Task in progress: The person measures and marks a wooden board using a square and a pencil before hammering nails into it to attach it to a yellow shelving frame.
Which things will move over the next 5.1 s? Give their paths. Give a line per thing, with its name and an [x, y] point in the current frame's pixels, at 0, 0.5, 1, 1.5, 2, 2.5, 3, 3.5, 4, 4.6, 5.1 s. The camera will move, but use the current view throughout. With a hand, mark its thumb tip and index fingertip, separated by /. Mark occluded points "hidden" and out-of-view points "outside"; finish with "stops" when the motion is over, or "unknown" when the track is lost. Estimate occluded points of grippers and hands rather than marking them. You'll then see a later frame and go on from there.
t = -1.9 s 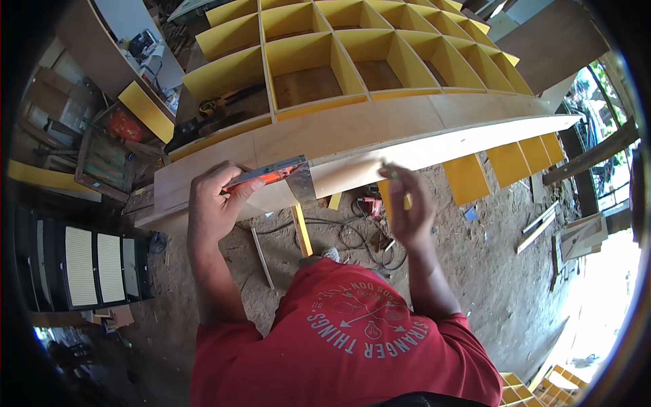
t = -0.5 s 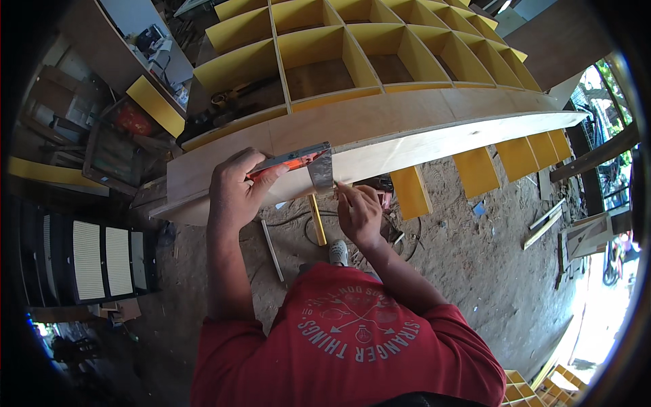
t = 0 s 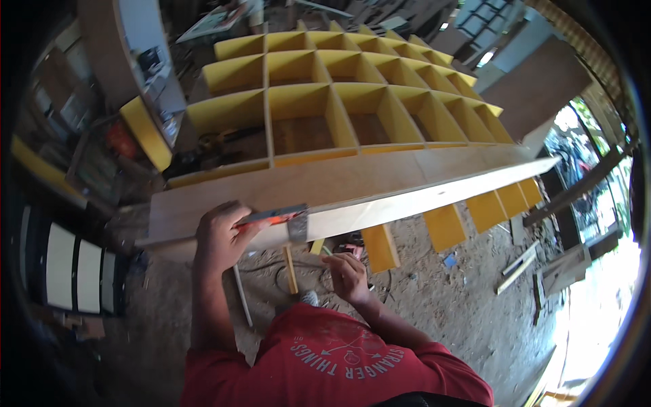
try square with orange handle: [292, 216] [273, 215] [245, 241] [289, 303] [316, 249] [253, 187] [246, 94] [225, 159] [304, 166] [284, 194] [315, 183]
pencil: [328, 252] [349, 177] [391, 175] [418, 175] [436, 174] [441, 168] [431, 121] [402, 130] [389, 122] [405, 123] [403, 111]
long pale plywood board: [371, 212] [440, 182] [412, 171] [388, 177] [379, 183] [363, 186] [352, 125] [362, 133] [374, 125] [370, 124] [365, 108]
left hand: [262, 222]/[247, 220] [236, 209]/[226, 211] [194, 242]/[196, 225] [248, 321]/[246, 316] [272, 254]/[268, 249] [218, 214]/[216, 213] [206, 110]/[205, 110] [176, 184]/[175, 178] [255, 181]/[255, 176] [237, 212]/[237, 208] [263, 200]/[267, 197]
right hand: [332, 265]/[327, 254] [340, 195]/[345, 188] [320, 187]/[324, 175] [342, 227]/[339, 196] [437, 201]/[432, 176] [452, 183]/[442, 173] [437, 128]/[432, 123] [410, 139]/[403, 134] [390, 141]/[386, 124] [409, 143]/[405, 128] [400, 119]/[401, 113]

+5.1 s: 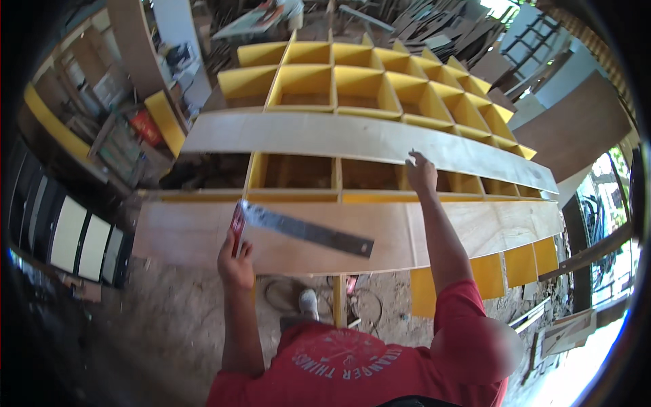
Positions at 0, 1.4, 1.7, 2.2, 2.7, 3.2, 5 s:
try square with orange handle: [285, 225] [302, 221] [294, 207] [323, 201] [314, 208] [179, 225] [195, 196]
long pale plywood board: [376, 139] [246, 127] stops
black plastic bag: [176, 176] [176, 176] [176, 176] [176, 176] [176, 176] [188, 192] [185, 181]
left hand: [226, 234]/[233, 230] [198, 327]/[192, 327] [145, 313]/[144, 315] [130, 260]/[130, 263] [162, 191]/[163, 185] [167, 221]/[178, 213] [210, 184]/[223, 181]
right hand: [408, 161]/[412, 154] [344, 232]/[353, 216] [321, 231]/[337, 223] [326, 231]/[347, 235] [298, 241]/[317, 246] [151, 254]/[157, 257] [182, 195]/[187, 203]

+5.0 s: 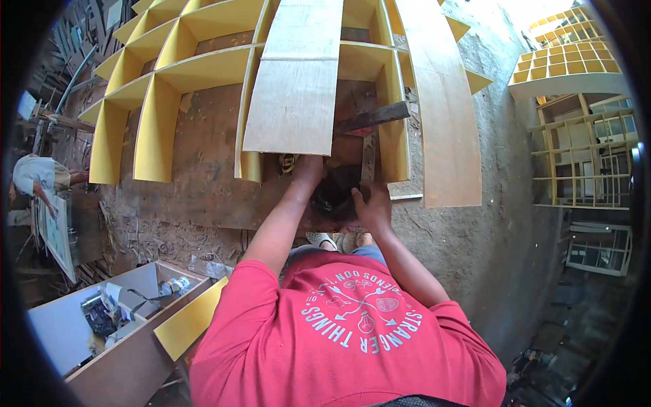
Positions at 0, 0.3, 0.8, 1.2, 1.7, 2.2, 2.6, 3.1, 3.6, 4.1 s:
ball-peen hammer: hidden hidden hidden hidden hidden [332, 182] [382, 207] [367, 180] [373, 176] [366, 162]
handful of nails: hidden hidden hidden hidden [275, 195] [284, 205] [319, 196] [316, 204] hidden hidden
left hand: [326, 162]/[322, 139] [318, 156]/[318, 144] [322, 156]/[320, 145] [319, 157]/[319, 155] [266, 187]/[277, 180] [270, 195]/[300, 172] [308, 182]/[335, 167] [312, 191]/[321, 184] [342, 223]/[327, 192] [335, 206]/[328, 187]
right hand: [357, 190]/[367, 179] [344, 169]/[348, 163] [342, 175]/[347, 166] [337, 178]/[341, 169] [307, 205]/[316, 188] [338, 197]/[344, 205] [381, 249]/[386, 247] [364, 220]/[366, 214] [362, 211]/[364, 196] [361, 196]/[369, 189]

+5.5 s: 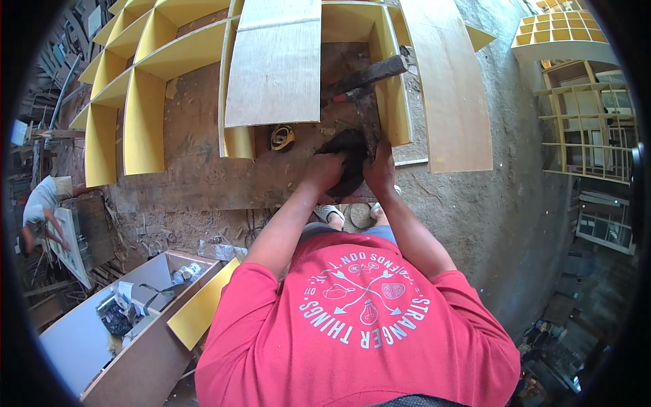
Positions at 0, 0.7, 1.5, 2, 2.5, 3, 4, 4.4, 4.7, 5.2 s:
ball-peen hammer: [366, 122] [366, 127] [390, 115] [394, 114] [379, 123] [383, 139] [494, 118] [536, 101] [526, 77] [497, 23]
handful of nails: hidden [333, 163] [335, 163] [347, 163] [357, 162] [329, 176] [472, 156] [499, 143] [509, 116] [507, 65]
left hand: [342, 164]/[343, 161] [330, 167]/[332, 167] [322, 145]/[352, 142] [332, 145]/[361, 133] [341, 149]/[367, 136] [329, 164]/[332, 159] [465, 142]/[473, 138] [496, 123]/[501, 129] [521, 117]/[512, 111] [515, 64]/[509, 60]
right hand: [370, 158]/[376, 144] [365, 168]/[370, 165] [372, 161]/[382, 163] [376, 168]/[387, 164] [370, 180]/[382, 167] [383, 188]/[390, 178] [488, 166]/[494, 151] [528, 142]/[534, 140] [524, 113]/[529, 110] [511, 57]/[511, 53]

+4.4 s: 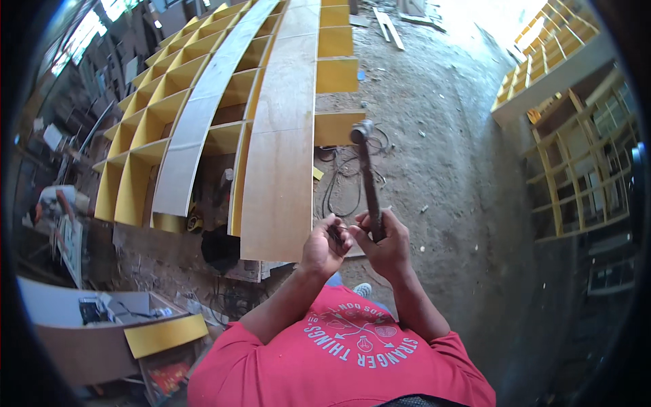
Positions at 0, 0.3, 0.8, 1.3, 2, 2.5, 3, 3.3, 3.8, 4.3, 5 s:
long tan plywood board: [287, 97] [287, 97] [287, 97] [287, 97] [289, 106] [287, 95] [281, 81] [274, 64] stops
ball-peen hammer: [368, 178] [385, 149] [361, 97] [325, 87] [309, 72] [304, 70] [303, 74] [280, 81] [272, 103] [267, 93] [270, 96]
handful of nails: [334, 235] [352, 204] [365, 144] [325, 157] hidden hidden hidden hidden hidden hidden hidden
left hand: [328, 215]/[336, 221] [369, 201]/[366, 196] [379, 138]/[372, 136] [329, 145]/[326, 150] [252, 283]/[260, 283] [235, 196]/[236, 198] [253, 119]/[253, 124] stops
right hand: [354, 231]/[366, 227] [377, 195]/[388, 189] [372, 131]/[378, 126] [349, 109]/[353, 107] [317, 96]/[323, 97] [311, 86]/[317, 91] [318, 87]/[320, 91] [303, 82]/[299, 83] [298, 97]/[295, 93] [294, 91]/[293, 86] [295, 93]/[299, 89]

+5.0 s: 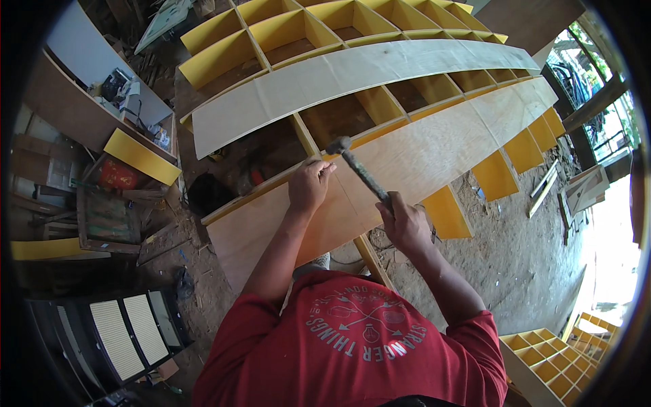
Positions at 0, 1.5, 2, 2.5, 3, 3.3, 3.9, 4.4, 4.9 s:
ball-peen hammer: [362, 173] [378, 178] [387, 186] [391, 203] [396, 237] [410, 232] [393, 235] [408, 240] [436, 207]
handful of nails: hidden [343, 227] [338, 214] [340, 218] [341, 218] [341, 219] [324, 207] [324, 205] [378, 226]
single nail: hidden [370, 229] [358, 213] [360, 216] [361, 219] [361, 219] [359, 219] [359, 219] hidden
left hand: [333, 166]/[328, 167] [367, 231]/[365, 224] [357, 213]/[352, 210] [359, 218]/[355, 214] [359, 219]/[354, 216] [360, 220]/[355, 216] [343, 199]/[345, 201] [342, 199]/[344, 201] [366, 204]/[385, 210]
right hand: [380, 206]/[391, 201] [376, 229]/[385, 218] [380, 229]/[392, 224] [399, 243]/[405, 240] [408, 267]/[418, 254] [416, 266]/[426, 253] [412, 269]/[422, 256] [407, 267]/[417, 259] [403, 257]/[418, 252]

